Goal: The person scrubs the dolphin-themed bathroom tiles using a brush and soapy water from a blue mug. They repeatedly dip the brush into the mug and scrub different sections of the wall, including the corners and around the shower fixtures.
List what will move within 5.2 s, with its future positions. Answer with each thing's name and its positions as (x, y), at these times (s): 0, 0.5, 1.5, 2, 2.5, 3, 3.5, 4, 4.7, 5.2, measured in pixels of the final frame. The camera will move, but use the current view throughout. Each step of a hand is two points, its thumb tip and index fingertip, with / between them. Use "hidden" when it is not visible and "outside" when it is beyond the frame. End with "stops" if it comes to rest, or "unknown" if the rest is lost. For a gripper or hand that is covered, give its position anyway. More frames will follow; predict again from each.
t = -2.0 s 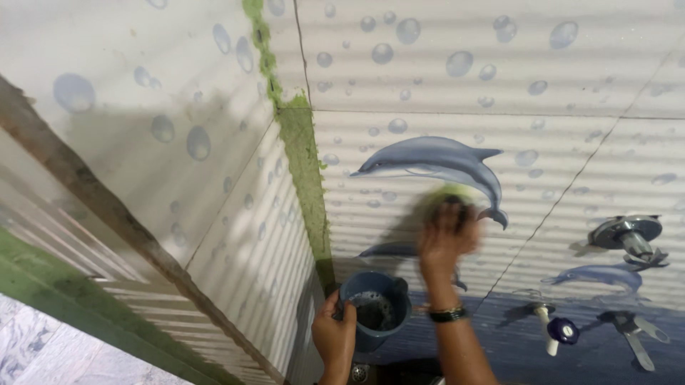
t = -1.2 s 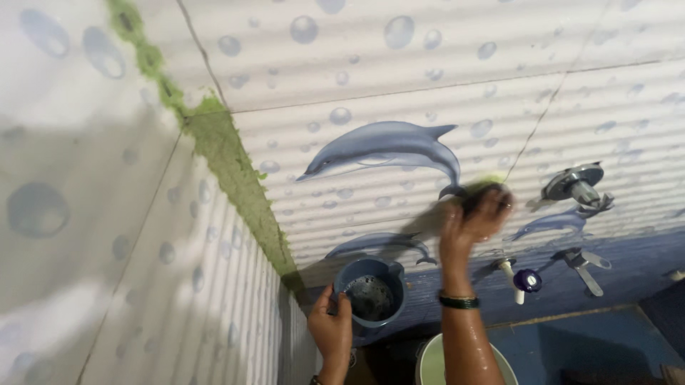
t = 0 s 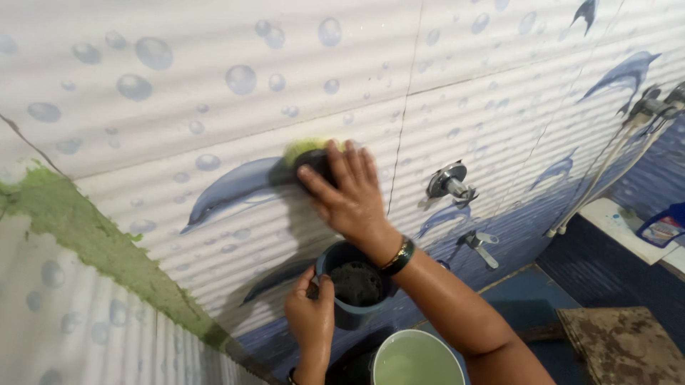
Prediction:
blue plastic mug: (354, 280) (393, 254) (457, 243) (501, 227) (502, 221) (506, 219) (502, 224) (521, 223) (551, 238) (578, 167)
black scrub brush with green bristles: (314, 163) (327, 118) (567, 72) (595, 81) (579, 108) (583, 117) (556, 133) (552, 189) (578, 220) (578, 81)
left hand: (326, 278)/(318, 267) (365, 246)/(356, 237) (431, 239)/(420, 232) (476, 223)/(465, 217) (482, 217)/(469, 212) (485, 217)/(474, 211) (483, 223)/(470, 216) (501, 221)/(489, 213) (522, 215)/(509, 212) (556, 157)/(541, 156)
right hand: (332, 183)/(320, 165) (326, 162)/(327, 126) (532, 81)/(576, 63) (566, 91)/(598, 72) (556, 120)/(588, 104) (562, 129)/(594, 116) (537, 142)/(573, 123) (559, 203)/(540, 173) (593, 225)/(552, 213) (571, 110)/(574, 95)

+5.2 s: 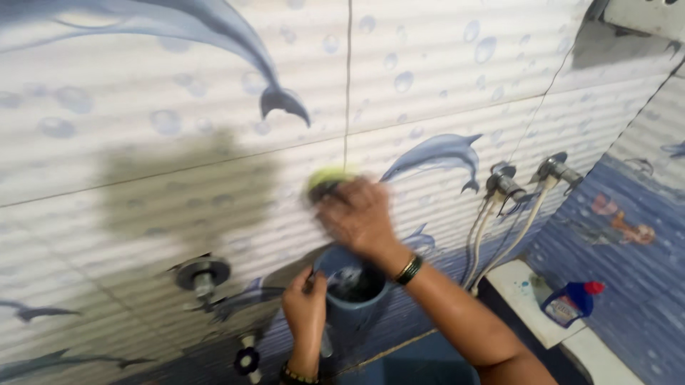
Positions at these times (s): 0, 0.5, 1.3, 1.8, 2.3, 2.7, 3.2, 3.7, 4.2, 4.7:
blue plastic mug: (352, 286) (368, 288) (374, 296) (378, 302) (380, 305) (363, 300) (299, 323) (180, 354) outside outside
black scrub brush with green bristles: (334, 189) (453, 164) (402, 224) (382, 244) (367, 256) (416, 225) (368, 227) (309, 246) (166, 318) (104, 243)
left hand: (322, 273)/(317, 266) (342, 284)/(335, 277) (351, 297)/(342, 289) (359, 297)/(349, 289) (361, 297)/(350, 290) (341, 304)/(331, 297) (271, 329)/(263, 320) (142, 368)/(137, 359) outside outside
right hand: (329, 221)/(324, 207) (433, 176)/(466, 160) (389, 240)/(402, 223) (381, 254)/(392, 237) (372, 267)/(379, 249) (397, 236)/(427, 220) (346, 239)/(372, 223) (283, 255)/(320, 241) (145, 320)/(177, 307) (92, 284)/(47, 268)

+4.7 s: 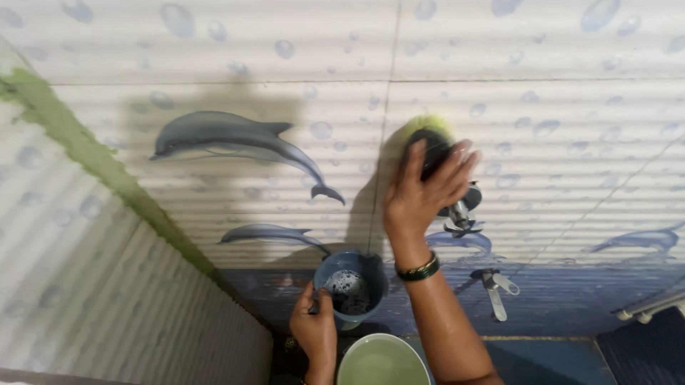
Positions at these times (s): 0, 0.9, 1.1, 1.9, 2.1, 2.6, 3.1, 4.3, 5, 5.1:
blue plastic mug: (350, 288) (333, 285) (333, 285) (316, 281) (319, 282) (319, 276) (290, 277) (316, 293) (401, 284) (408, 283)
black scrub brush with green bristles: (427, 149) (406, 173) (446, 139) (405, 179) (342, 176) (317, 178) (331, 173) (318, 292) (437, 201) (428, 191)
left hand: (322, 291)/(313, 282) (306, 287)/(298, 279) (307, 288)/(300, 279) (291, 288)/(282, 280) (294, 287)/(284, 280) (293, 279)/(282, 275) (263, 277)/(257, 268) (297, 281)/(295, 268) (371, 260)/(369, 252) (377, 258)/(374, 250)
right hand: (395, 184)/(392, 160) (396, 185)/(392, 172) (417, 170)/(424, 152) (380, 185)/(417, 178) (341, 197)/(333, 182) (322, 199)/(308, 184) (319, 185)/(321, 174) (321, 322)/(317, 296) (443, 237)/(424, 206) (430, 236)/(405, 206)

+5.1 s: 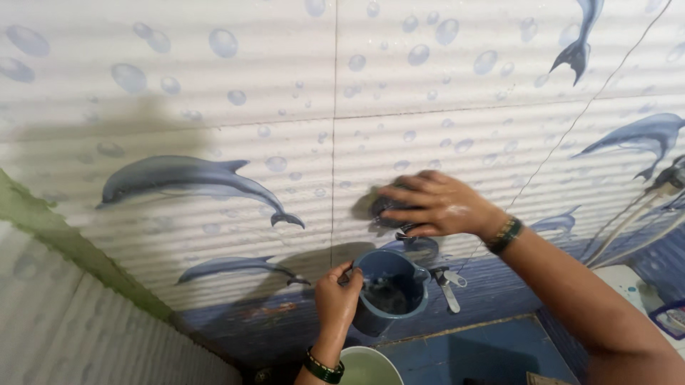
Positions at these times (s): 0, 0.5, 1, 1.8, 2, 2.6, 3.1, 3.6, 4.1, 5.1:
blue plastic mug: (389, 288) (381, 281) (378, 277) (391, 278) (397, 277) (402, 277) (404, 268) (371, 281) (331, 283) (329, 292)
black scrub brush with green bristles: (398, 201) (381, 210) (391, 192) (400, 193) (430, 190) (396, 194) (422, 190) (423, 226) (369, 238) (348, 233)
left hand: (358, 269)/(353, 262) (354, 264)/(348, 259) (361, 255)/(354, 250) (373, 256)/(367, 250) (371, 258)/(365, 250) (379, 259)/(373, 253) (379, 258)/(371, 252) (348, 275)/(340, 268) (318, 275)/(312, 267) (311, 280)/(305, 275)
right hand: (404, 241)/(380, 217) (375, 237)/(351, 225) (378, 213)/(368, 188) (385, 212)/(381, 184) (447, 198)/(451, 172) (385, 218)/(410, 177) (412, 214)/(439, 178) (416, 235)/(452, 228) (370, 239)/(405, 249) (333, 235)/(378, 240)

